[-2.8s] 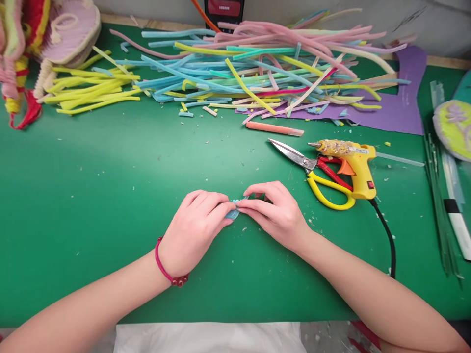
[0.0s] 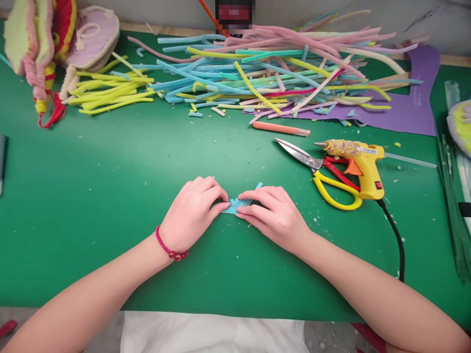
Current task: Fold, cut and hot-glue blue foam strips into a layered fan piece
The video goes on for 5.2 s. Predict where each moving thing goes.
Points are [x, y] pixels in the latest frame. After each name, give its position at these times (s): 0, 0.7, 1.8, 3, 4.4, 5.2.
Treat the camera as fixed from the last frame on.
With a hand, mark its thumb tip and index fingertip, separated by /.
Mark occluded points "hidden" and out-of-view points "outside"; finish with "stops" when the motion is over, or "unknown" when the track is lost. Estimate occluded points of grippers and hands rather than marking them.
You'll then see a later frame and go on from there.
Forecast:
left hand: [227, 201]/[223, 203] [98, 129]/[88, 120] [222, 199]/[225, 203] [219, 201]/[220, 206] [225, 205]/[222, 209] [213, 199]/[220, 201]

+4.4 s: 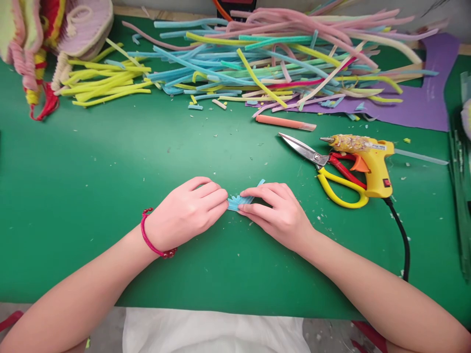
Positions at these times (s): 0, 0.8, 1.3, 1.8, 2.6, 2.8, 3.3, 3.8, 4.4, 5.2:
left hand: [226, 202]/[224, 207] [214, 196]/[221, 198] [232, 207]/[233, 200] [230, 202]/[230, 198] [232, 203]/[232, 202] [231, 202]/[232, 202] [231, 202]/[232, 201] [215, 204]/[214, 199] [222, 191]/[225, 188] [152, 133]/[158, 136]
right hand: [243, 209]/[243, 211] [245, 208]/[243, 209] [252, 200]/[249, 201] [250, 201]/[248, 200] [255, 200]/[245, 189] [262, 197]/[245, 187] [264, 192]/[250, 183] [262, 192]/[251, 185] [260, 189]/[251, 180] [260, 190]/[249, 178]

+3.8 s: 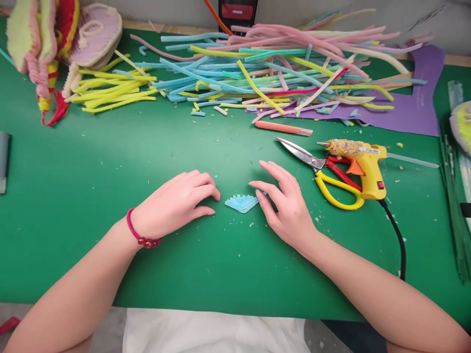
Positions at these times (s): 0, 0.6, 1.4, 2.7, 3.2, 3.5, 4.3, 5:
blue layered fan piece: [241, 203] [241, 203] [241, 203] [242, 199] [233, 195] [231, 194] [238, 184] [238, 184]
left hand: [216, 206]/[215, 201] [224, 193]/[226, 190] [158, 138]/[163, 141] [215, 183]/[216, 154] [236, 206]/[230, 196] [232, 202]/[229, 195] [200, 165]/[210, 168] [204, 168]/[213, 169]
right hand: [261, 194]/[251, 187] [259, 191]/[251, 182] [259, 192]/[249, 181] [260, 179]/[261, 180] [253, 185]/[252, 184] [245, 190]/[246, 191] [248, 121]/[244, 125] outside

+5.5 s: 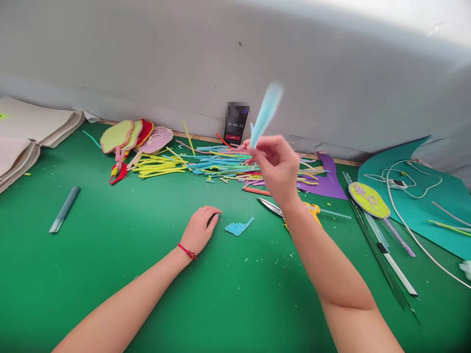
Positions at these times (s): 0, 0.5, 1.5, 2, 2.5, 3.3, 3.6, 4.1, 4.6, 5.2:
blue layered fan piece: [237, 227] [237, 227] [239, 228] [227, 227] [231, 226] [227, 227] stops
long light blue strip: [261, 122] [260, 224] [280, 211] [273, 219] [263, 233] [265, 237] [271, 234] [268, 240] [251, 249] [254, 243]
left hand: [217, 215]/[222, 215] [214, 208]/[222, 209] [240, 239]/[243, 210] [226, 233]/[232, 211] [227, 229]/[230, 232] [218, 212]/[216, 215] [213, 207]/[217, 214] [207, 211]/[217, 205] [234, 276]/[239, 253] [220, 243]/[225, 230]
right hand: [252, 148]/[250, 147] [271, 228]/[268, 230] [289, 222]/[290, 222] [281, 225]/[281, 226] [269, 236]/[267, 237] [264, 239]/[260, 239] [268, 236]/[265, 235] [259, 238]/[256, 238] [239, 245]/[235, 247] [236, 247]/[233, 239]

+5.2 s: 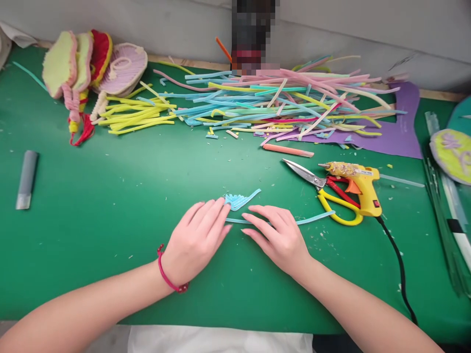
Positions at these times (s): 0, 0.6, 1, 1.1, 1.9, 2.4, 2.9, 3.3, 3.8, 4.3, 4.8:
left hand: [226, 224]/[232, 207] [231, 223]/[235, 206] [227, 197]/[227, 201] [222, 193]/[220, 199] [135, 153]/[134, 141] [156, 168]/[162, 153] [219, 207]/[227, 206] [222, 208]/[229, 208] stops
right hand: [247, 228]/[244, 218] [238, 235]/[231, 207] stops

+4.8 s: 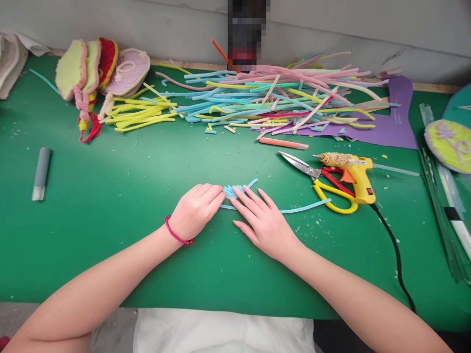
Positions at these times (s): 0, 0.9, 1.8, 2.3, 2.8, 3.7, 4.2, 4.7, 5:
left hand: [220, 196]/[225, 199] [216, 194]/[218, 193] [220, 194]/[218, 197] stops

